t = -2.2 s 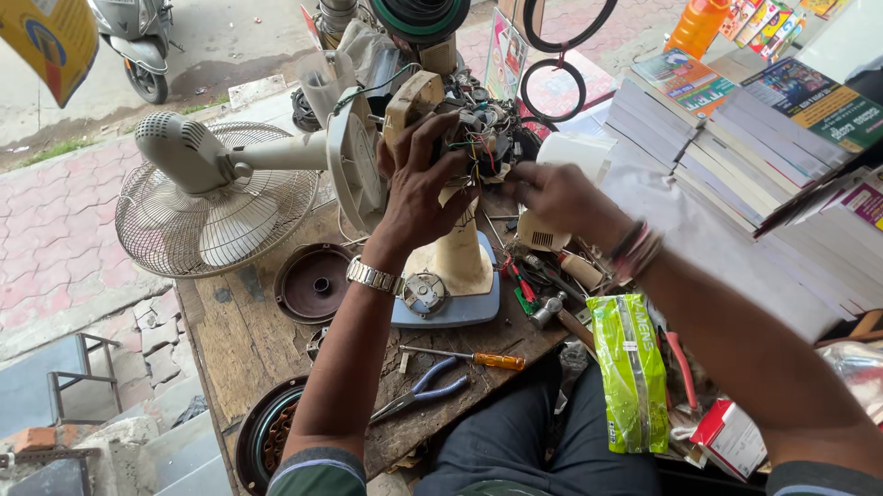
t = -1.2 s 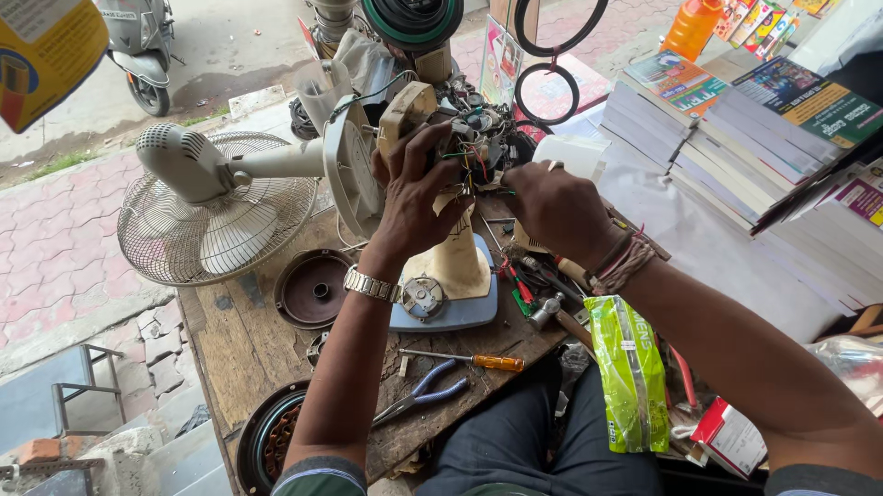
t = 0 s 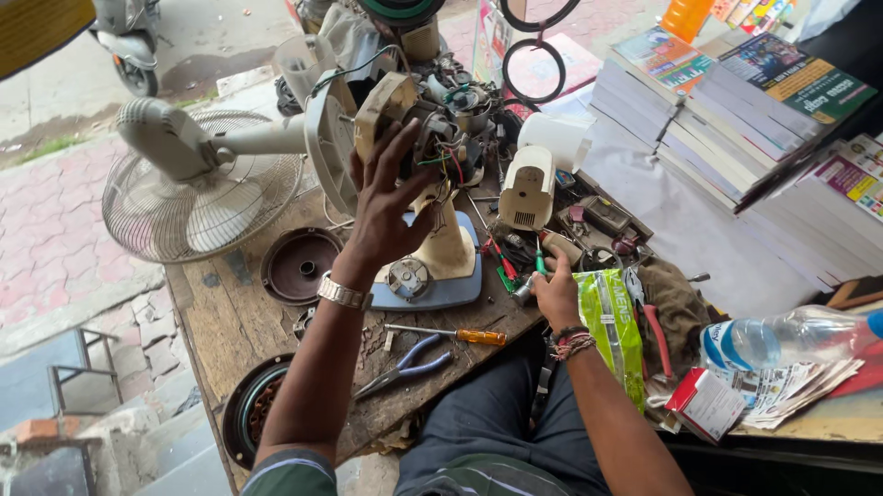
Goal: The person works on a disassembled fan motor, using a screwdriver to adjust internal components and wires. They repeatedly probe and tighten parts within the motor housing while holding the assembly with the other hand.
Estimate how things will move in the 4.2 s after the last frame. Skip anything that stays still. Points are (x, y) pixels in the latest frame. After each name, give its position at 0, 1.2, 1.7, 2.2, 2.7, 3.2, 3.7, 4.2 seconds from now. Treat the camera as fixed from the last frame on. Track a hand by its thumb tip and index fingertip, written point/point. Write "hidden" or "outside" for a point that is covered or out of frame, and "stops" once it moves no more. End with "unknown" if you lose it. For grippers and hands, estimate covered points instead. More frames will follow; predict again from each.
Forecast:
small green-handled screwdriver: (539, 259) (521, 258) stops
left hand: (431, 205)/(439, 181) (357, 99)/(361, 113) (362, 102)/(372, 111) (360, 93)/(357, 128) (363, 88)/(361, 123) (363, 98)/(361, 120) (372, 97)/(367, 123) (376, 90)/(362, 127)
right hand: (532, 268)/(549, 243) (532, 369)/(526, 358) (523, 334)/(521, 323) (465, 179)/(460, 141) (469, 179)/(463, 144) (518, 328)/(526, 297) (537, 388)/(545, 357) (538, 390)/(540, 364)

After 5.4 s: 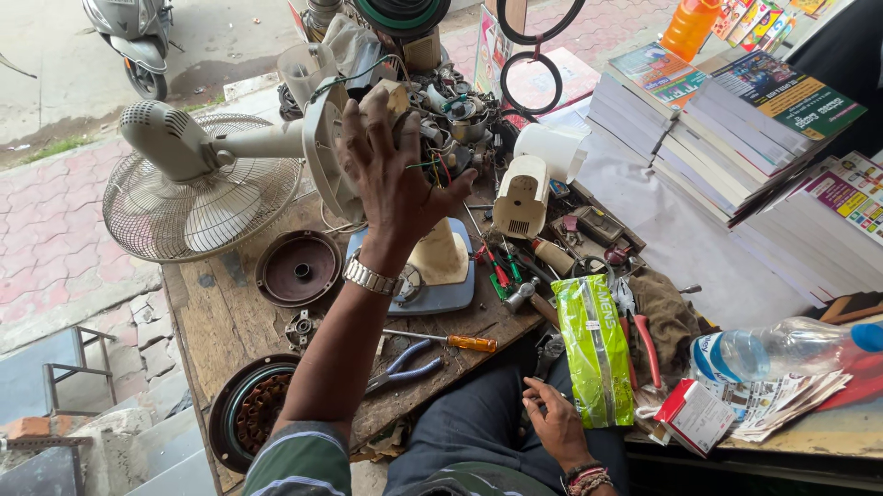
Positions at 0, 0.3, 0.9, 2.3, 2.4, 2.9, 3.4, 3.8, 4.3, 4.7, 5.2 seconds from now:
cream table fan with exposed motor and blue base: (429, 209) (433, 212) (432, 214) (430, 197) (426, 191) (434, 172) (436, 160) (438, 179) (438, 187) (437, 183) (436, 180)
orange-handled screwdriver: (450, 340) (450, 340) (450, 340) (450, 340) (450, 340) (450, 340) (450, 340) (450, 340) (451, 342) (530, 265) (540, 196)
left hand: (469, 177)/(412, 122) (470, 172)/(414, 121) (457, 177)/(414, 134) (444, 165)/(416, 102) (436, 153)/(412, 91) (434, 126)/(417, 62) (428, 134)/(410, 71) (423, 140)/(409, 74) stops
right hand: (524, 400)/(527, 376) (526, 401)/(527, 377) (527, 401)/(529, 379) (426, 229)/(440, 195) (429, 226)/(442, 188) (437, 155)/(451, 124) (461, 211)/(454, 192) (480, 343)/(485, 317) (474, 358)/(473, 333) (553, 281)/(560, 266) (568, 227)/(582, 214)

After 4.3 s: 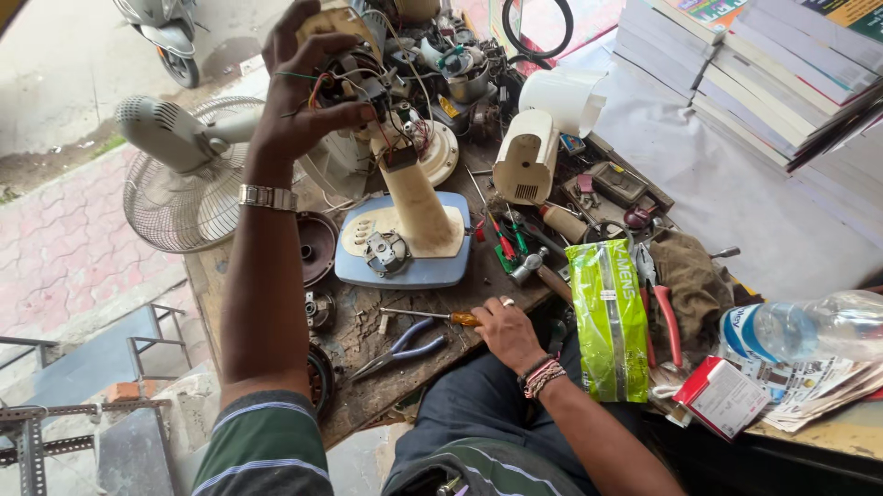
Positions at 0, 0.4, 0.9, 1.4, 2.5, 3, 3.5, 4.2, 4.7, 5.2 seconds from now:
cream table fan with exposed motor and blue base: (399, 165) (399, 160) (398, 157) (396, 156) (382, 191) (357, 201) (357, 203) (359, 206) (364, 206) (371, 203)
orange-handled screwdriver: (454, 318) (509, 243) (498, 170) (489, 164) (496, 236) (506, 244) (511, 243) (509, 249) (501, 249) (508, 240)
left hand: (378, 114)/(356, 39) (375, 115)/(355, 43) (376, 114)/(356, 41) (375, 116)/(355, 42) (388, 166)/(354, 93) (387, 180)/(352, 105) stops
right hand: (475, 335)/(474, 310) (531, 262)/(537, 246) (527, 207)/(537, 193) (512, 203)/(515, 185) (497, 248)/(508, 209) (517, 254)/(509, 249) (507, 264)/(522, 235) (501, 270)/(510, 241) (496, 270)/(515, 240) (500, 265)/(513, 230)

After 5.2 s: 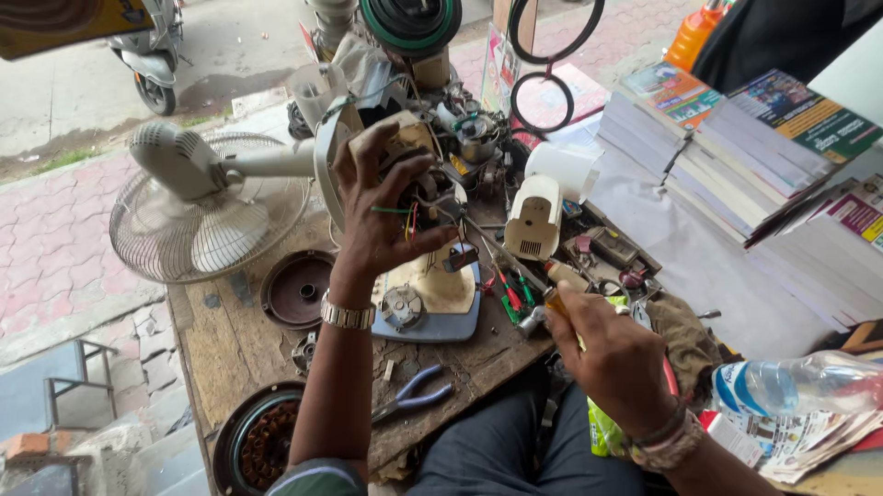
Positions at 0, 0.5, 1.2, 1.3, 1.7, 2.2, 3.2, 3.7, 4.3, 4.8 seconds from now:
orange-handled screwdriver: (550, 295) (551, 300) (550, 296) (552, 295) (549, 295) (555, 301) (549, 435) (547, 436) (567, 327) (564, 310)
left hand: (457, 234)/(430, 162) (458, 237)/(429, 166) (457, 239)/(429, 165) (457, 239)/(429, 166) (456, 237)/(428, 166) (457, 243)/(433, 166) (388, 118)/(375, 141) (392, 121)/(394, 147) (419, 93)/(412, 122) (419, 118)/(421, 125)
right hand: (551, 318)/(562, 287) (558, 318)/(559, 295) (549, 315)/(552, 292) (550, 315)/(557, 290) (558, 304)/(547, 306) (579, 305)/(556, 308) (542, 448)/(544, 427) (544, 449)/(547, 431) (573, 355)/(583, 326) (567, 337)/(576, 305)

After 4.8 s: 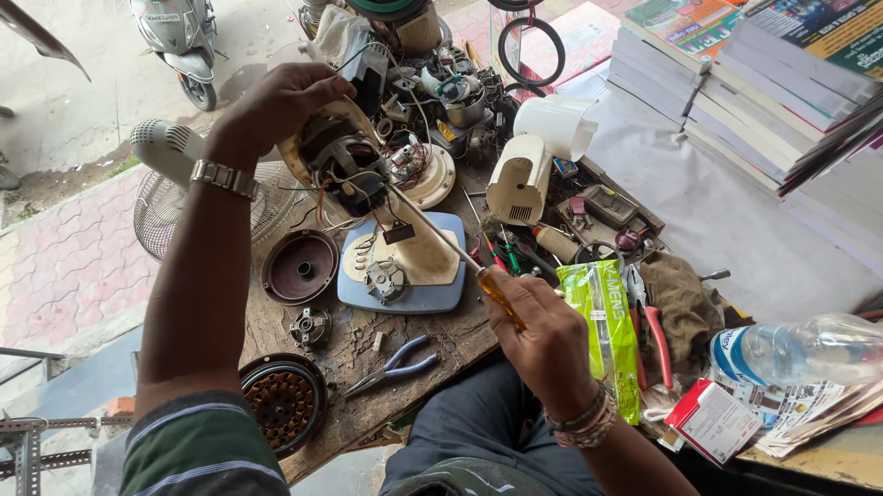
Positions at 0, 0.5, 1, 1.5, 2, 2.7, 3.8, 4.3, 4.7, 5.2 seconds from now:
orange-handled screwdriver: (483, 274) (476, 273) (478, 273) (491, 262) (487, 261) (489, 260) (496, 255) (494, 258) (498, 252) (503, 254)
right hand: (488, 302)/(493, 268) (482, 301)/(488, 265) (481, 300)/(487, 266) (501, 294)/(488, 259) (492, 276)/(487, 250) (485, 267)/(482, 254) (491, 278)/(497, 252) (484, 274)/(491, 249) (491, 275)/(499, 246) (496, 267)/(505, 261)

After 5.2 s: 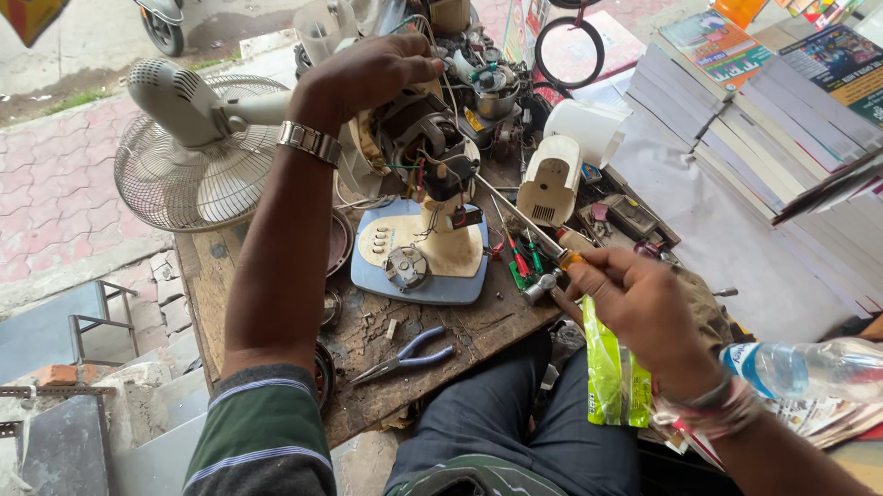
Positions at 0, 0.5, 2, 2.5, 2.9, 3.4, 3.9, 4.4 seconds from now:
cream table fan with exposed motor and blue base: (439, 205) (441, 206) (438, 197) (438, 189) stops
orange-handled screwdriver: (567, 258) (551, 265) (511, 352) (471, 325) stops
left hand: (437, 64)/(431, 63) (441, 59)/(436, 62) (386, 69)/(387, 58) (348, 123)/(359, 127) (344, 124)/(353, 134) (341, 109)/(337, 153) (338, 114)/(350, 146) (342, 120)/(349, 136)
right hand: (577, 272)/(578, 266) (556, 303)/(576, 268) (520, 370)/(519, 345) (479, 336)/(474, 313) (542, 368)/(548, 343) (536, 365)/(536, 344) stops

